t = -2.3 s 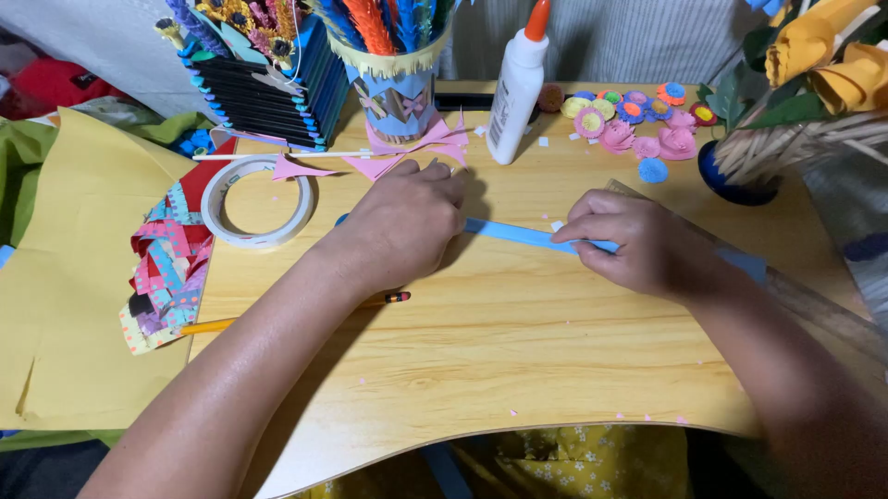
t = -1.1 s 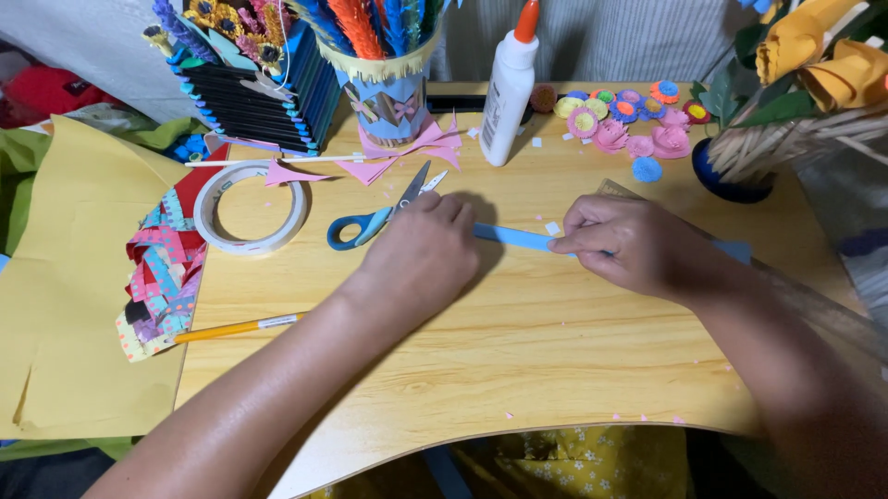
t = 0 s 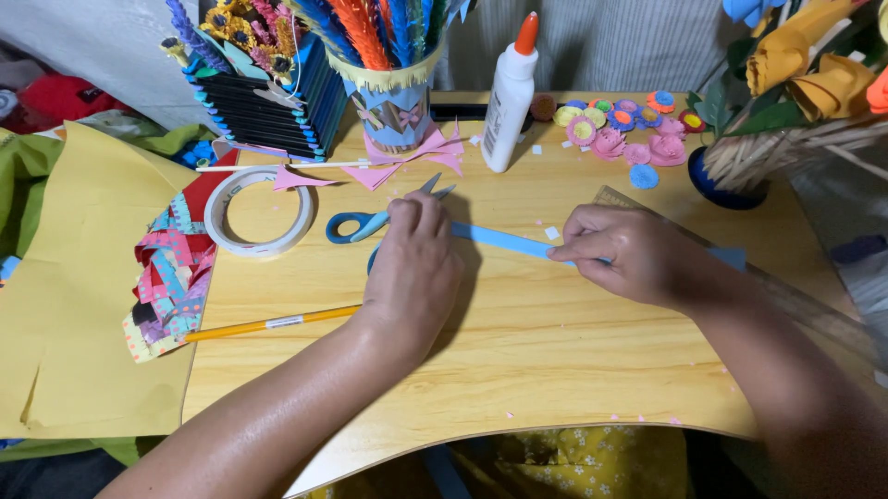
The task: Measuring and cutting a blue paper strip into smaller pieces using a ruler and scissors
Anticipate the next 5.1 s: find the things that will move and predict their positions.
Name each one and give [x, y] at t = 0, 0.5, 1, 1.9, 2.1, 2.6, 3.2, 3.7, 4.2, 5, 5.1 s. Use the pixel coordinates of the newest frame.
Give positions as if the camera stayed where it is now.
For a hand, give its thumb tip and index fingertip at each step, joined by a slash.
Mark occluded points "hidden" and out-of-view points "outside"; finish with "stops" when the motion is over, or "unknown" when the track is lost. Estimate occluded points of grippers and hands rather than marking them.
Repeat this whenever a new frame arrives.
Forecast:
left hand: [438, 255]/[425, 232] [503, 251]/[508, 225] [509, 257]/[520, 226] [497, 255]/[516, 223] [489, 260]/[512, 227] [491, 258]/[511, 228] [537, 309]/[525, 232] [540, 316]/[524, 235] stops
right hand: [574, 253]/[558, 262] [554, 247]/[540, 249] [583, 256]/[566, 241] [591, 265]/[565, 253] [592, 262]/[567, 257] [593, 261]/[570, 258] [548, 260]/[540, 257] [594, 277]/[579, 255] [592, 279]/[571, 265] stops

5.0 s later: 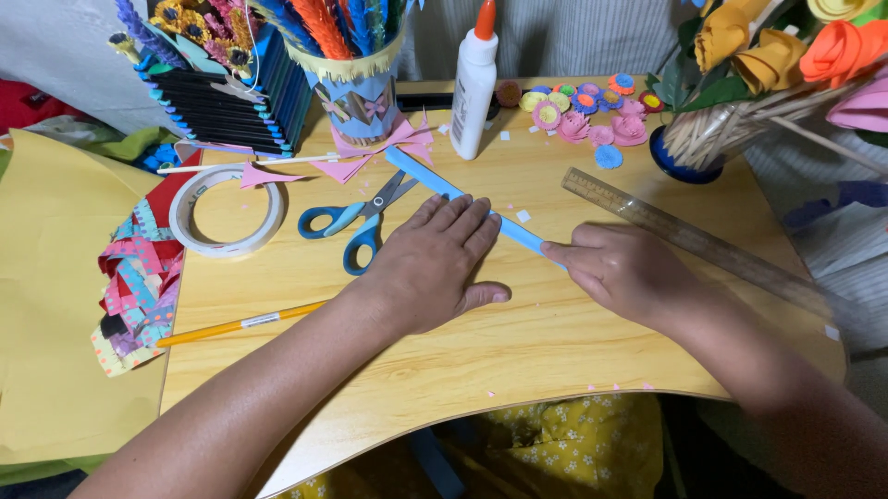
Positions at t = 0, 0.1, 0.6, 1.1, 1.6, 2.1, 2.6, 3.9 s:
blue paper strip: [516, 231] [517, 232] [468, 213] [489, 226] [490, 227] [488, 227] [491, 227] [470, 218]
left hand: [511, 293]/[493, 222] [511, 294]/[492, 222] [515, 311]/[494, 225] [520, 314]/[505, 233] [519, 312]/[505, 233] [518, 313]/[505, 234] [523, 315]/[507, 233] [534, 334]/[516, 245]
right hand: [566, 260]/[547, 252] [567, 260]/[547, 251] [524, 253]/[512, 242] [563, 274]/[543, 251] [571, 278]/[547, 258] [573, 276]/[549, 263] [571, 274]/[551, 265] [589, 287]/[572, 272]

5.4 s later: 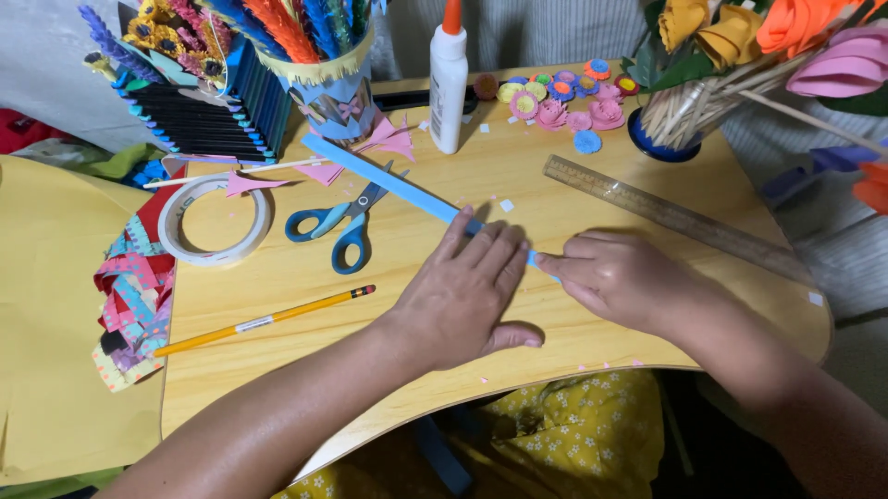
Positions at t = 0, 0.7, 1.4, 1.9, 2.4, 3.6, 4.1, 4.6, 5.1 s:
blue paper strip: [447, 212] [467, 223] [466, 222] [465, 221] [466, 222] [443, 211] [451, 231] [406, 183] [565, 186]
left hand: [545, 344]/[527, 244] [538, 342]/[521, 246] [539, 340]/[519, 248] [539, 338]/[519, 247] [537, 339]/[518, 247] [518, 288]/[512, 225] [442, 237]/[439, 224] [384, 185]/[387, 179] [445, 221]/[437, 217]
right hand: [557, 272]/[536, 261] [576, 280]/[569, 276] [574, 283]/[569, 276] [573, 280]/[572, 280] [579, 283]/[576, 284] [543, 261]/[543, 246] [498, 257]/[487, 224] [580, 209]/[575, 210] [508, 191]/[491, 184]

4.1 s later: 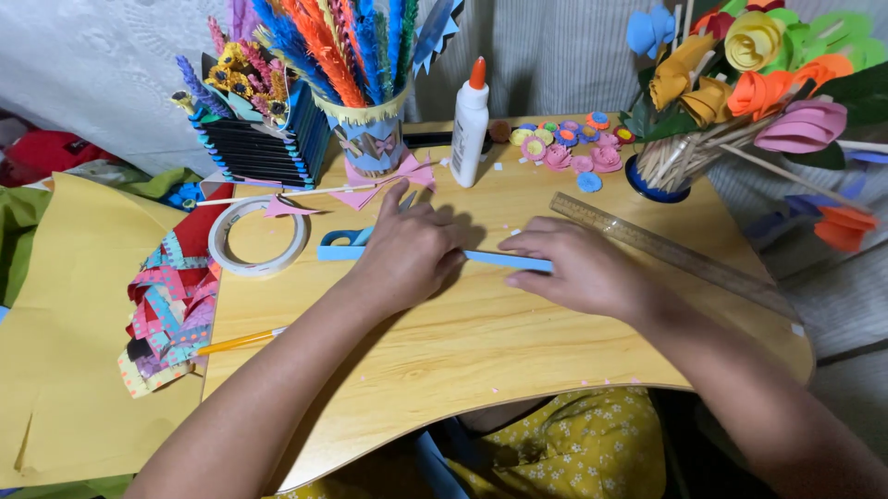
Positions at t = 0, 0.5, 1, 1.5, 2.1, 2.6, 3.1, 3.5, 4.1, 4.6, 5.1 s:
blue paper strip: [469, 255] [432, 211] [572, 219] [594, 214] [603, 213] [653, 239] [646, 230] [648, 225] [666, 235] [683, 231] [684, 230]
blue-handled scissors: [355, 237] [355, 237] [355, 237] [355, 237] [355, 237] [355, 237] [355, 237] [355, 237] [389, 242] [446, 199] [477, 236]
left hand: [460, 260]/[458, 248] [414, 212]/[418, 206] [467, 244]/[460, 241] [455, 234]/[448, 162] [465, 228]/[463, 213] [424, 174]/[436, 169] [449, 216]/[449, 200] [382, 197]/[394, 179] [361, 256]/[362, 249] [463, 246]/[443, 185] [478, 276]/[471, 252]
right hand: [511, 280]/[501, 250] [584, 241]/[580, 241] [521, 222]/[505, 216] [568, 211]/[559, 200] [566, 223]/[549, 182] [513, 218]/[508, 197] [480, 216]/[477, 203] [481, 214]/[486, 204] [499, 214]/[493, 204] [523, 195]/[523, 183] [529, 194]/[526, 184]

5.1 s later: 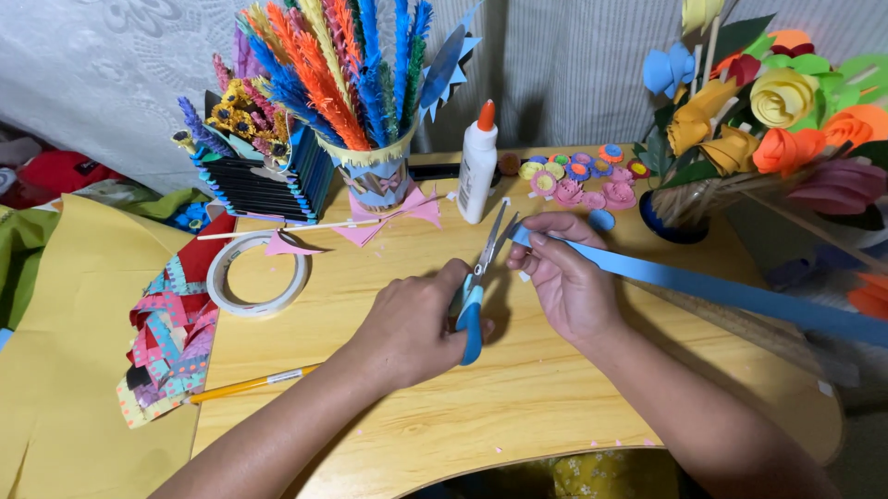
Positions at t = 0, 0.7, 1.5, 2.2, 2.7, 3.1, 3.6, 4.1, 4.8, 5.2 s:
blue paper strip: [694, 283] [688, 286] [690, 286] [691, 290] [690, 297] [689, 294] [690, 302] stops
right hand: [531, 237]/[528, 225] [521, 245]/[531, 233] [517, 244]/[528, 234] stops

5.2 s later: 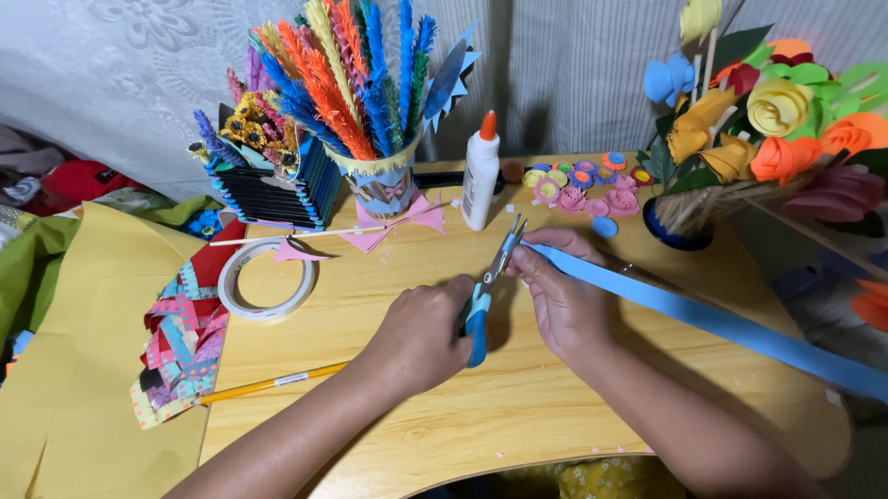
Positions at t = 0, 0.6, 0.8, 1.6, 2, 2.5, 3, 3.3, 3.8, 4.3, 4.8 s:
blue paper strip: [694, 313] [692, 296] [691, 290] [688, 296] [688, 305] [688, 306] [686, 311] [685, 309] [683, 314] stops

